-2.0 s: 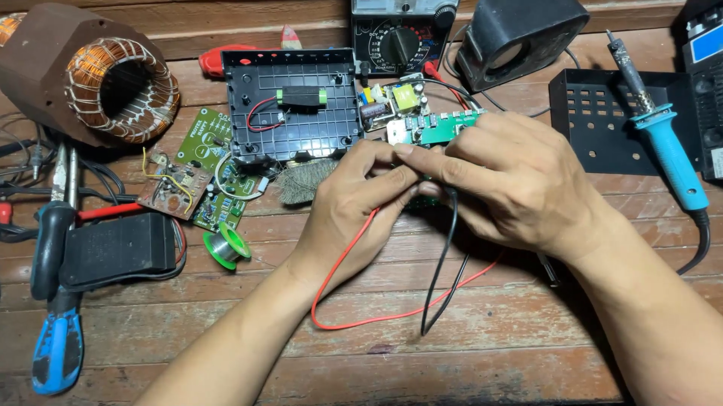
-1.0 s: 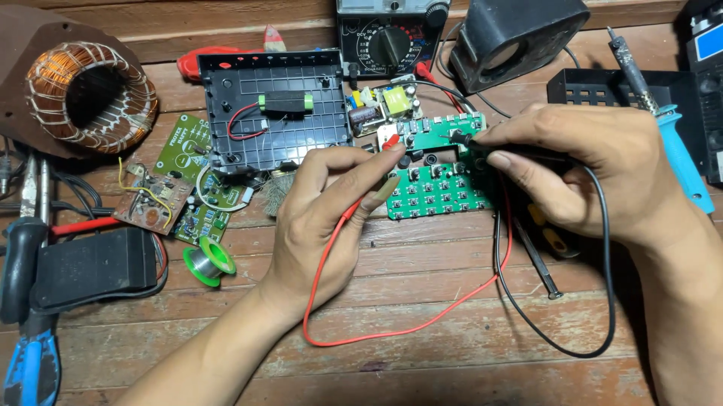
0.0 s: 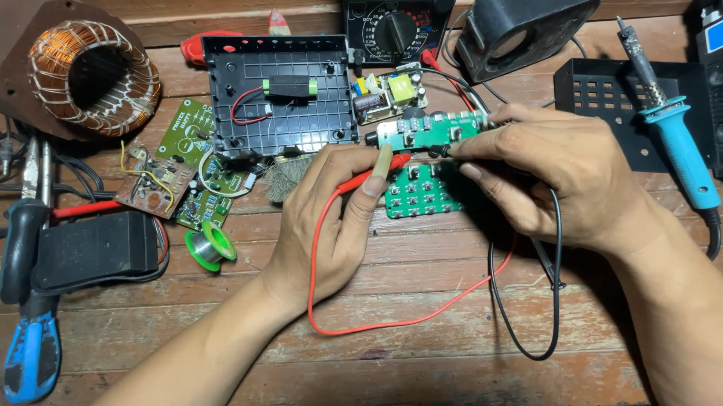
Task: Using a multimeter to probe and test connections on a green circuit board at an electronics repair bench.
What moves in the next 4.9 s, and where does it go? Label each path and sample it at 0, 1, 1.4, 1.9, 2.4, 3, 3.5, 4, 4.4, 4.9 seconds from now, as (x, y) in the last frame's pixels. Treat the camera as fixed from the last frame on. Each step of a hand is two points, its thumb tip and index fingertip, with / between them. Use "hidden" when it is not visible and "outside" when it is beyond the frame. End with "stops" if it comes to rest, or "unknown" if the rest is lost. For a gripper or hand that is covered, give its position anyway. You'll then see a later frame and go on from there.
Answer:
green circuit board with buttons and slot: (435, 167) (416, 178) (421, 172) (424, 173) (424, 173) (423, 170) (425, 165) (421, 168) (425, 176) (428, 174)
red multimeter probe: (371, 174) (362, 177) (365, 177) (370, 176) (371, 178) (368, 183) (370, 182) (377, 193) (375, 201) (385, 200)
black multimeter probe: (486, 164) (469, 176) (467, 177) (463, 178) (458, 179) (458, 177) (458, 170) (463, 170) (461, 177) (476, 172)
left hand: (373, 180)/(383, 162) (366, 182)/(374, 171) (370, 181)/(381, 170) (373, 182)/(384, 169) (376, 181)/(387, 169) (379, 182)/(389, 170) (380, 185)/(392, 163) (384, 188)/(406, 170) (389, 194)/(406, 176) (391, 193)/(410, 181)
right hand: (461, 166)/(455, 152) (454, 179)/(447, 167) (456, 184)/(440, 169) (452, 183)/(435, 172) (447, 182)/(430, 171) (448, 177)/(429, 168) (442, 178)/(434, 154) (444, 174)/(439, 161) (444, 182)/(437, 170) (450, 175)/(453, 161)

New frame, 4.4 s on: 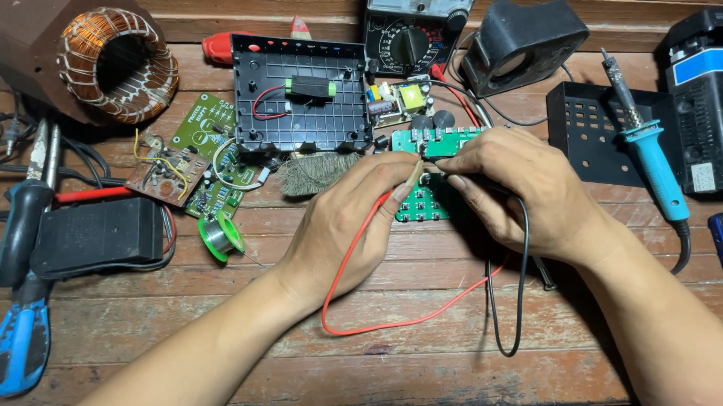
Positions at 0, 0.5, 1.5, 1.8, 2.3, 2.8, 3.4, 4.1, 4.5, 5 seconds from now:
green circuit board with buttons and slot: (436, 174) (437, 173) (438, 171) (442, 171) (450, 171) (439, 174) (451, 189) (451, 190) (455, 187) (440, 191)
red multimeter probe: (390, 194) (397, 195) (385, 183) (385, 185) (364, 191) (358, 187) (368, 211) (378, 183) (382, 180) (370, 165)
black multimeter probe: (469, 177) (481, 174) (471, 154) (486, 109) (499, 106) (495, 111) (508, 138) (513, 142) (513, 133) (497, 135)
left hand: (405, 188)/(420, 173) (403, 189)/(422, 178) (400, 176)/(409, 164) (401, 177)/(411, 166) (388, 186)/(398, 172) (349, 230)/(389, 161) (384, 207)/(402, 151) (401, 180)/(397, 171) (398, 184)/(407, 170) (388, 167)/(396, 155)
right hand: (453, 181)/(446, 170) (457, 176)/(460, 163) (471, 181)/(450, 171) (458, 214)/(469, 122) (462, 206)/(487, 130) (453, 208)/(487, 134) (469, 214)/(495, 166) (466, 217)/(505, 172) (466, 215)/(506, 168) (457, 220)/(493, 169)

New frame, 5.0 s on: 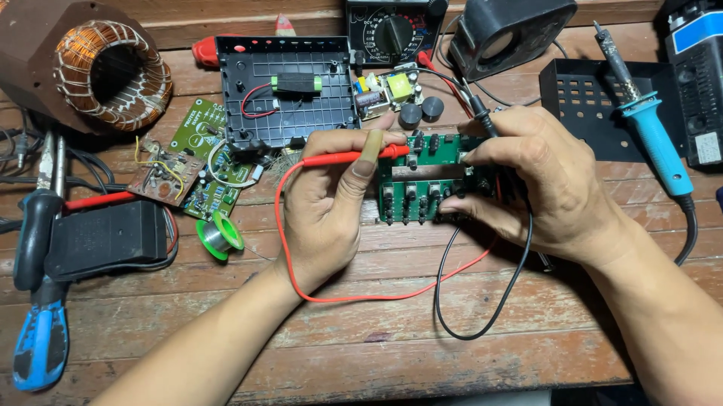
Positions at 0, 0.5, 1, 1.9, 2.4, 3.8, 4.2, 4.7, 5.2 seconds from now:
green circuit board with buttons and slot: (427, 177) (431, 177) (433, 180) (434, 179) (434, 180) (438, 178) (446, 173) (446, 169) (444, 183)
red multimeter probe: (354, 156) (355, 147) (358, 150) (356, 148) (358, 148) (345, 142) (343, 142) (336, 139) (345, 150)
black multimeter probe: (483, 117) (487, 121) (506, 112) (539, 166) (524, 121) (512, 104) (533, 101) (540, 98) (525, 135)
left hand: (371, 156)/(379, 144) (365, 149)/(376, 137) (375, 146)/(379, 139) (371, 146)/(380, 140) (372, 145)/(381, 140) (356, 143)/(362, 135) (350, 142)/(357, 132) (330, 136)/(349, 130) (337, 147)/(361, 142)
right hand: (449, 206)/(480, 152) (448, 209)/(481, 152) (477, 199)/(495, 130) (502, 152)/(492, 132) (495, 148)/(493, 111) (475, 225)/(496, 111) (480, 227)/(516, 116) (479, 227)/(523, 115) (447, 266)/(503, 158)

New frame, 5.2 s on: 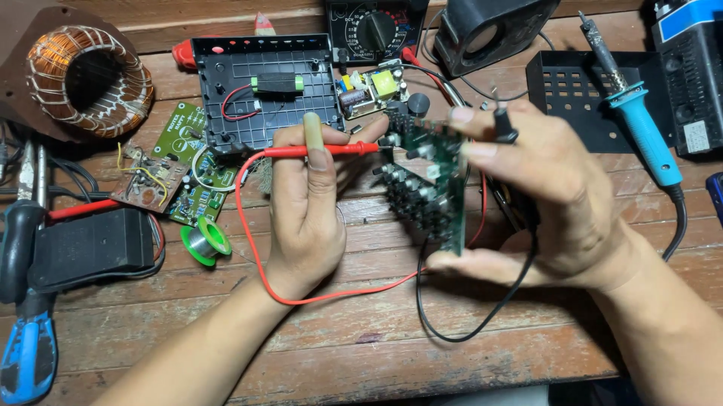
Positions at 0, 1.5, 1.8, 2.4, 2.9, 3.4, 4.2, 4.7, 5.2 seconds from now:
green circuit board with buttons and slot: (426, 180) (401, 194) (424, 173) (419, 175) (413, 169) (404, 164) (405, 170) (404, 171) (397, 174)
red multimeter probe: (325, 150) (303, 171) (291, 171) (316, 167) (325, 167) (315, 153) (321, 152) (329, 156) (351, 168)
black multimeter probe: (505, 130) (472, 114) (501, 97) (476, 108) (485, 111) (494, 105) (482, 165) (488, 171) (492, 187)
left hand: (316, 147)/(342, 142) (307, 170)/(352, 140) (268, 193)/(301, 139) (340, 161)/(339, 144) (354, 163)/(351, 151) (339, 152)/(335, 142) (342, 153)/(338, 142) (354, 155)/(351, 146) (384, 164)/(379, 160)
right hand: (434, 264)/(482, 154) (448, 233)/(460, 127) (459, 215)/(485, 109) (450, 224)/(460, 121) (446, 216)/(466, 129) (448, 238)/(475, 111) (471, 176)/(459, 163) (469, 173)/(461, 159) (472, 180)/(462, 174)

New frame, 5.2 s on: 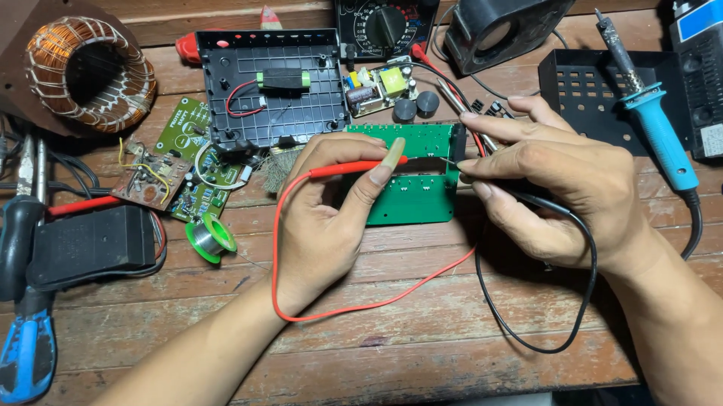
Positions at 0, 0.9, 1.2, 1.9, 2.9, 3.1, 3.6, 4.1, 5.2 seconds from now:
red multimeter probe: (357, 167) (367, 179) (367, 178) (366, 178) (366, 178) (367, 178) (368, 176) (363, 176) (363, 179)
black multimeter probe: (503, 188) (485, 194) stops
right hand: (482, 181)/(471, 175) (470, 198)/(453, 188) (471, 198)/(452, 185) (469, 198)/(452, 186) (467, 193)/(453, 187) (465, 192)/(449, 184) (467, 190)/(450, 185) (476, 197)/(458, 191) (464, 196)/(459, 187)

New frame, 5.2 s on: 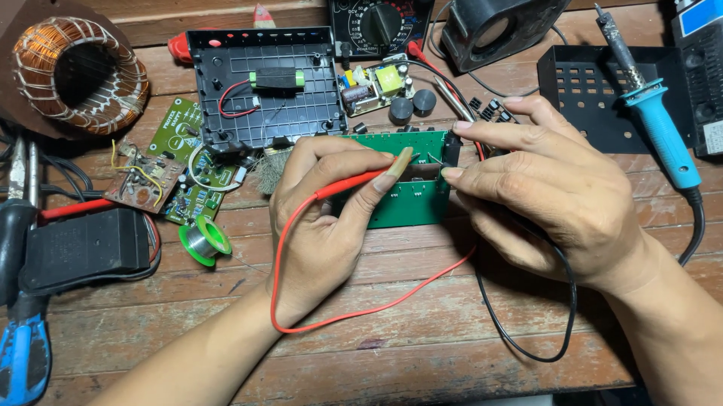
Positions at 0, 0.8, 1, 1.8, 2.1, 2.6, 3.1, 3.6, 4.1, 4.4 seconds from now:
black multimeter probe: (486, 196) (474, 209) (474, 207) (479, 211) (478, 212) (478, 214) (477, 214) (477, 213) (477, 214) (487, 214)
left hand: (390, 172)/(387, 160) (382, 166)/(379, 160) (379, 165)/(377, 156) (386, 172)/(386, 170) (387, 178)/(387, 177) stops
right hand: (460, 197)/(455, 187) (462, 210)/(455, 203) (468, 208)/(455, 203) (473, 212)/(461, 210) (470, 214)/(461, 210) (467, 215)/(459, 211) (466, 216)/(458, 212) (467, 218)/(456, 210) (470, 216)/(457, 210) (472, 211)/(464, 209)

